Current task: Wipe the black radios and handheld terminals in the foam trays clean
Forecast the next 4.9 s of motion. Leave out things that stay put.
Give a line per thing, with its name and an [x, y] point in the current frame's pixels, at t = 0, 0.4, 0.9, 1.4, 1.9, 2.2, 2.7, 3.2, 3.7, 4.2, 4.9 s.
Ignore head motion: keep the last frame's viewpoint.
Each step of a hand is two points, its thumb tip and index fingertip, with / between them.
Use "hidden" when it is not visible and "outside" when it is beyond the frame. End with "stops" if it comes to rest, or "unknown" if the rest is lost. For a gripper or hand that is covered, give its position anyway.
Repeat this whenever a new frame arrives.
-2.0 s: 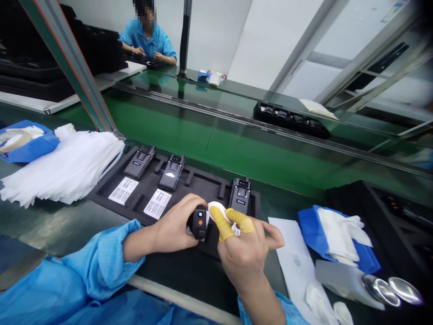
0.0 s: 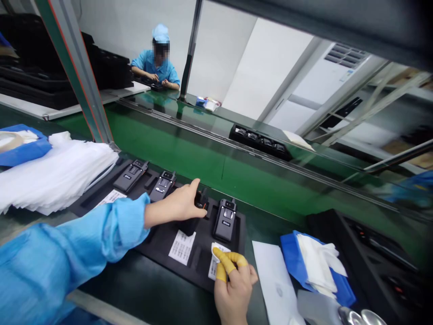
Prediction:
black handheld radio: [200, 199] [193, 204] stops
black handheld radio: [162, 187] [162, 187] [165, 190] [152, 223] [148, 221] [145, 222] [145, 223] [150, 222] [146, 223] [150, 222] [150, 224]
small white wiping cloth: [216, 249] [216, 248] [213, 249] [173, 220] [173, 214] [161, 213] [159, 213] [170, 217] [157, 219] [169, 221] [169, 221]
left hand: [202, 213]/[199, 182] [197, 196]/[193, 178] [169, 203]/[168, 184] [151, 239]/[169, 211] [148, 239]/[167, 211] stops
right hand: [223, 262]/[216, 253] [224, 263]/[216, 251] [221, 262]/[215, 252] [184, 234]/[171, 221] [182, 230]/[168, 222] [172, 228]/[160, 223] [171, 229]/[160, 228] [177, 231]/[168, 236] [177, 234]/[155, 226] [183, 230]/[165, 221] [182, 234]/[171, 228]

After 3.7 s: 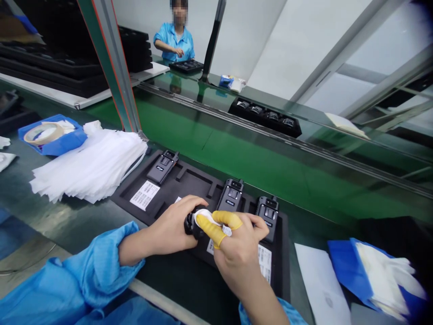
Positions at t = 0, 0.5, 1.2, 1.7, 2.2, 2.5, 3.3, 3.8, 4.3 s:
black handheld radio: [194, 222] [197, 220] [197, 222] [194, 217] [198, 166] [197, 178] [193, 179] stops
black handheld radio: [162, 167] [162, 167] [162, 167] [162, 167] [162, 167] [162, 167] [163, 161] [183, 222] [181, 233]
small white wiping cloth: [202, 217] [215, 220] [214, 218] [236, 226] [255, 233] [255, 238] [254, 236] [230, 227] [194, 224]
left hand: [191, 236]/[209, 207] [190, 234]/[209, 207] [191, 235]/[208, 208] [190, 235]/[202, 197] [199, 180]/[195, 156] [204, 168]/[199, 160] [170, 161]/[165, 153] [187, 234]/[197, 195] [183, 241]/[201, 214]
right hand: [226, 234]/[202, 224] [232, 230]/[213, 219] [231, 235]/[217, 227] unknown

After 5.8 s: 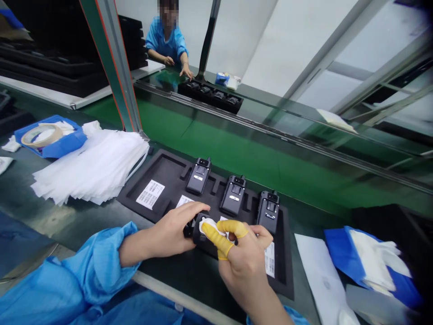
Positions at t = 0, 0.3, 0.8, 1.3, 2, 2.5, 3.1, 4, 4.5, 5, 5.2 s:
black handheld radio: [196, 228] [198, 227] [196, 229] [196, 229] [198, 226] [198, 227] [191, 210] [165, 162] stops
small white wiping cloth: [207, 225] [221, 220] [209, 216] [204, 215] [214, 222] [212, 211] [239, 236] [240, 239] [385, 288] outside outside
left hand: [194, 236]/[211, 211] [195, 235]/[210, 211] [194, 234]/[209, 209] [195, 234]/[210, 210] [195, 233]/[210, 209] [197, 233]/[211, 210] [193, 227]/[200, 186] [189, 220]/[186, 207] unknown
right hand: [228, 242]/[208, 234] [238, 234]/[220, 223] [220, 237]/[206, 229] [222, 231]/[205, 219] [234, 238]/[213, 226] [226, 230]/[209, 218] [250, 251]/[242, 249] [247, 252]/[242, 246] [403, 319]/[391, 293] outside outside

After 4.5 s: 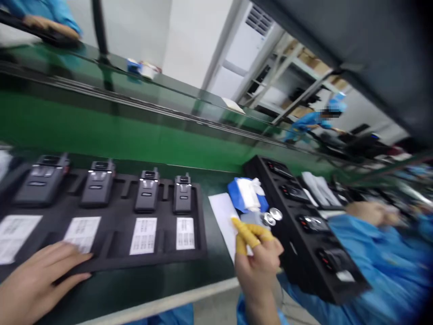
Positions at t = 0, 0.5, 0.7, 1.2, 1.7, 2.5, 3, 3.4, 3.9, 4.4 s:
small white wiping cloth: [235, 219] [272, 216] [270, 218] [189, 178] [188, 183] [191, 180] [186, 181] [196, 180] [197, 186] [183, 197]
right hand: [243, 234]/[236, 221] [280, 228]/[275, 227] [278, 227]/[276, 229] [202, 185]/[191, 184] [201, 185]/[191, 189] [200, 189]/[196, 196] [196, 188]/[191, 195] [204, 186]/[200, 193] [208, 192]/[204, 199] [192, 204]/[184, 199]

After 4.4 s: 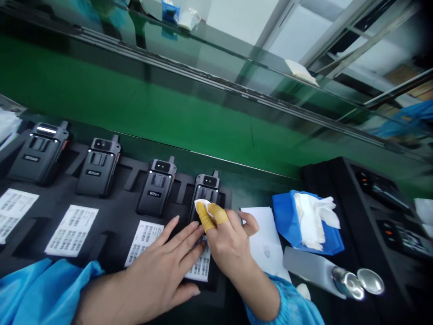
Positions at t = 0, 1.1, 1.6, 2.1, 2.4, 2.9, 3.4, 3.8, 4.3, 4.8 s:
small white wiping cloth: [202, 205] [231, 213] [393, 294] [315, 252] [206, 209] [225, 212] [172, 170] [159, 174] [154, 166] [167, 167]
left hand: [195, 284]/[207, 245] [194, 283]/[206, 246] [199, 273]/[210, 243] [198, 284]/[205, 247] [194, 285]/[207, 245] [202, 294]/[206, 249] [149, 273]/[154, 229] [143, 264]/[156, 230] [143, 260]/[156, 229] [143, 260]/[156, 229]
right hand: [213, 222]/[202, 209] [245, 233]/[235, 241] outside/[397, 317] [325, 281]/[311, 262] [219, 226]/[208, 231] [240, 231]/[231, 241] [189, 183]/[179, 186] [174, 180]/[168, 189] [169, 173]/[164, 181] [182, 176]/[174, 184]

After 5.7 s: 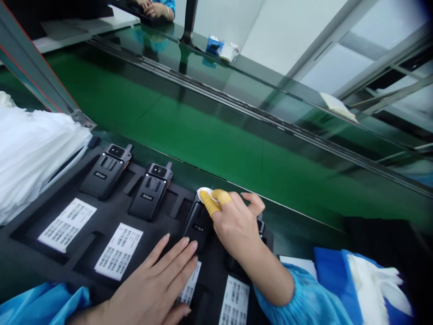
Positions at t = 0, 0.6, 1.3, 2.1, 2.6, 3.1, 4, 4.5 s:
small white wiping cloth: [204, 193] [219, 202] [195, 225] [212, 234] [202, 232] [228, 216] [223, 214] [161, 171]
left hand: [185, 296]/[201, 265] [188, 299]/[200, 266] [194, 305]/[199, 264] [191, 302]/[197, 265] [191, 302]/[197, 265] [191, 300]/[199, 265] [173, 315]/[184, 274] [140, 269]/[148, 235]
right hand: [221, 207]/[212, 212] [235, 222]/[224, 230] [210, 245]/[199, 243] [225, 258]/[216, 269] [220, 255]/[209, 261] [246, 240]/[233, 234] [241, 234]/[233, 242] [177, 182]/[163, 178]

